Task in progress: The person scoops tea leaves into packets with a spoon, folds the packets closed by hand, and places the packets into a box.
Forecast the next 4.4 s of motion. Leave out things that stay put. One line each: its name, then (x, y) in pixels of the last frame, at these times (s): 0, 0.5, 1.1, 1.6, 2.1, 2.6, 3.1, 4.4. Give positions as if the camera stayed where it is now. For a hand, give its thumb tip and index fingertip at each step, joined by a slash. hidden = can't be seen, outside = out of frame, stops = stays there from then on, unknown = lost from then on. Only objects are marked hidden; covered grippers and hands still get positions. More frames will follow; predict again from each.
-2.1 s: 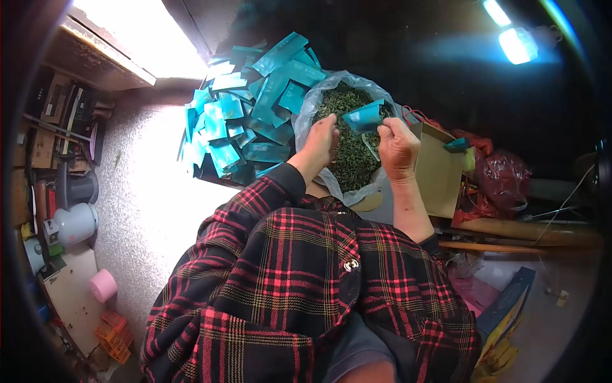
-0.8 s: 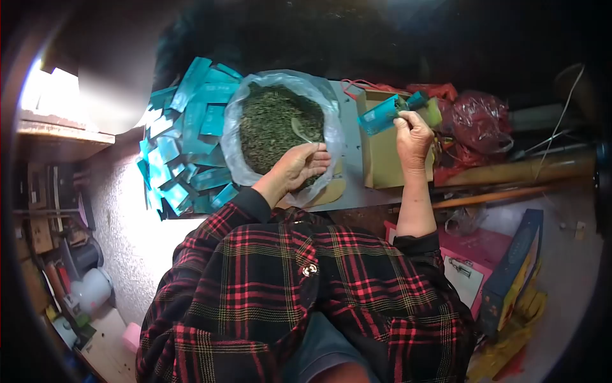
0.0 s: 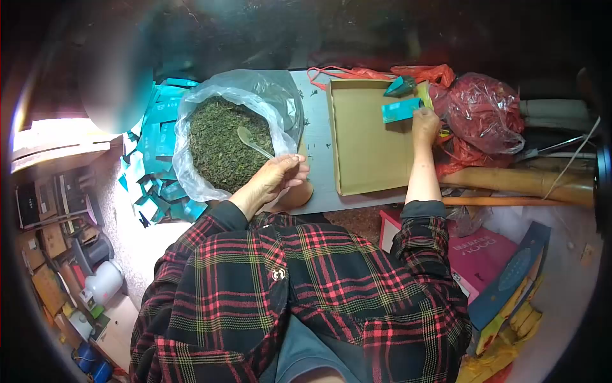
teal tea packet: (400, 111) (398, 103) (405, 108) (398, 102) (398, 92) (399, 92) (397, 96) (402, 91)
left hand: (297, 157)/(304, 160) (289, 151)/(297, 153) (288, 156)/(297, 156) (289, 155)/(297, 156) (294, 160)/(301, 160) (296, 160)/(301, 161) (293, 163)/(301, 164) (286, 165)/(293, 167)
right hand: (417, 110)/(416, 109) (409, 98)/(411, 102) (425, 117)/(425, 112) (416, 107)/(414, 103) (418, 99)/(414, 92) (415, 107)/(419, 95) (385, 104)/(402, 99) (394, 95)/(414, 103)

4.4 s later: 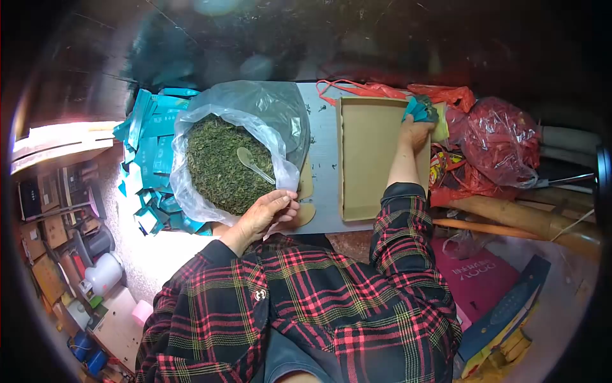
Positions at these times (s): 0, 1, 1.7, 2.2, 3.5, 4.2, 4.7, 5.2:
teal tea packet: (140, 117) (140, 117) (139, 108) (146, 142) (212, 202) (204, 235) (211, 227) (208, 219)
left hand: (287, 195)/(295, 197) (242, 197)/(246, 186) (140, 127)/(121, 109) (148, 176)/(118, 151) (197, 234)/(178, 195) (204, 265)/(214, 241) (211, 260)/(219, 235) (216, 244)/(215, 215)
right hand: (409, 116)/(428, 126) (413, 153)/(427, 150) (379, 211)/(393, 197) (364, 194)/(380, 178) (215, 217)/(215, 212) (203, 258)/(200, 257) (209, 244)/(202, 248) (200, 233)/(186, 237)

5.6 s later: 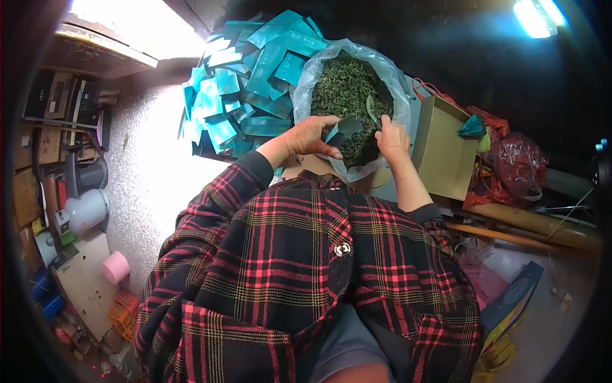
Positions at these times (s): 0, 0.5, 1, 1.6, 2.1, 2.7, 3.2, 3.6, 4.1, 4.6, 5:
teal tea packet: (343, 129) (331, 121) (322, 111) (333, 108) (340, 103) (345, 101) (338, 100) (335, 102) (337, 101) (349, 103) (347, 101)
clear plastic spoon: (372, 109) (373, 101) (360, 136) (370, 106) (389, 105) (383, 100) (377, 95) (372, 100) (381, 93) (372, 99) (366, 91)
left hand: (339, 159)/(346, 128) (328, 152)/(333, 122) (323, 142)/(326, 114) (329, 135)/(326, 107) (334, 126)/(323, 101) (343, 128)/(335, 104) (336, 125)/(327, 99) (333, 126)/(323, 99) (334, 126)/(324, 100) (344, 127)/(334, 101) (344, 127)/(335, 104)
right hand: (380, 131)/(384, 124) (380, 117)/(380, 109) (375, 134)/(371, 134) (381, 105)/(378, 102) (400, 109)/(398, 104) (370, 106)/(369, 106) (402, 98)/(399, 101) (379, 99)/(376, 98) (394, 98)/(390, 93) (383, 98)/(379, 98) (382, 98)/(382, 102)

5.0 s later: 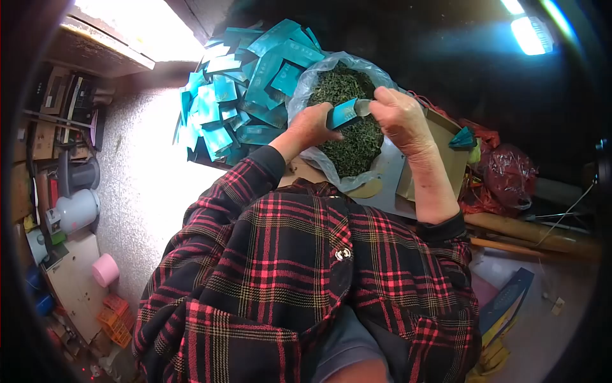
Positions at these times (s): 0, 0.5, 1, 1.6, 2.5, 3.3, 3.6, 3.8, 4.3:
teal tea packet: (342, 113) (335, 112) (335, 113) (336, 111) (343, 106) (348, 106) (354, 106) (364, 103) (371, 106)
clear plastic spoon: (364, 107) (363, 117) (363, 110) (367, 110) (365, 97) (367, 116) (367, 121) stops
left hand: (339, 139)/(331, 116) (331, 136)/(321, 111) (328, 135)/(318, 111) (334, 135)/(324, 112) (343, 131)/(336, 105) (344, 131)/(338, 103) (352, 126)/(344, 96) (349, 117)/(334, 88) (350, 120)/(350, 118)
right hand: (378, 112)/(378, 116) (375, 117)/(369, 116) (378, 113)/(373, 109) (390, 114)/(383, 110) (386, 103)/(386, 106) (359, 127)/(362, 114) (358, 119)/(362, 111) (379, 116)/(384, 114) (389, 122)/(390, 120)

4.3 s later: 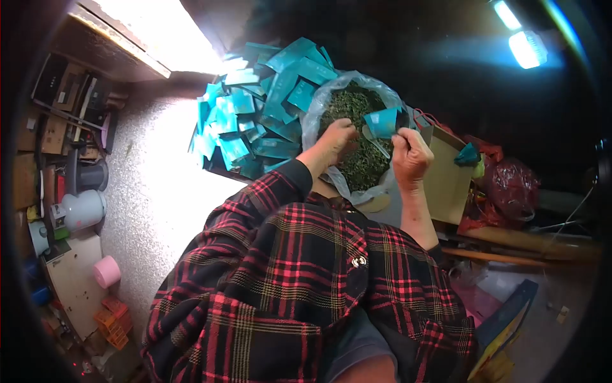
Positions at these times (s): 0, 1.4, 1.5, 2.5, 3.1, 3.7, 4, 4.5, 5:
teal tea packet: (382, 123) (463, 178) (463, 177) (467, 166) stops
left hand: (361, 136)/(361, 134) (408, 174)/(405, 171) (409, 173)/(406, 170) (419, 172)/(414, 171) (418, 174)/(413, 172) (417, 174)/(412, 172) (415, 175)/(411, 173) (404, 169)/(401, 165) (271, 62)/(261, 60)
right hand: (398, 136)/(399, 135) (476, 185)/(475, 182) (477, 183)/(475, 180) (472, 170)/(484, 164) (470, 169)/(486, 165) (457, 150)/(467, 143) (454, 149)/(463, 142) (452, 146)/(459, 137) (426, 169)/(428, 160)

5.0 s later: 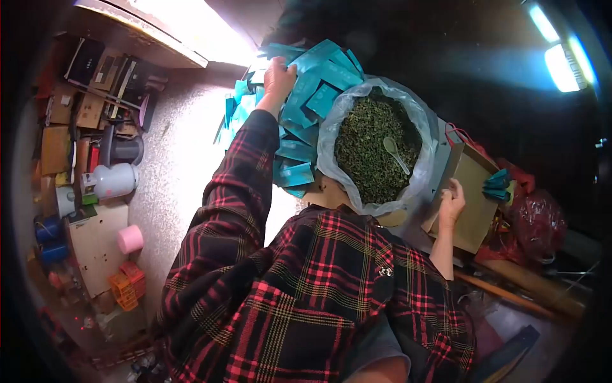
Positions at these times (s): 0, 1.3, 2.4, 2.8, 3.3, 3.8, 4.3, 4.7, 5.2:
teal tea packet: (308, 57) (341, 59) (377, 158) (370, 171) (361, 186) (372, 176) (365, 170) (365, 160) (359, 153)
left hand: (293, 65)/(284, 63) (336, 88)/(318, 54) (371, 171)/(377, 143) (364, 192)/(379, 164) (355, 207)/(366, 194) (364, 200)/(382, 169) (362, 193)/(375, 163) (357, 181)/(370, 153) (354, 175)/(363, 148)
right hand: (448, 191)/(451, 181) (433, 188)/(435, 176) (379, 176)/(381, 170) (386, 178)/(384, 177) (383, 194)/(385, 197) (387, 193)/(382, 187) (379, 193)/(372, 184) (403, 163)/(405, 153) (401, 167)/(404, 162)

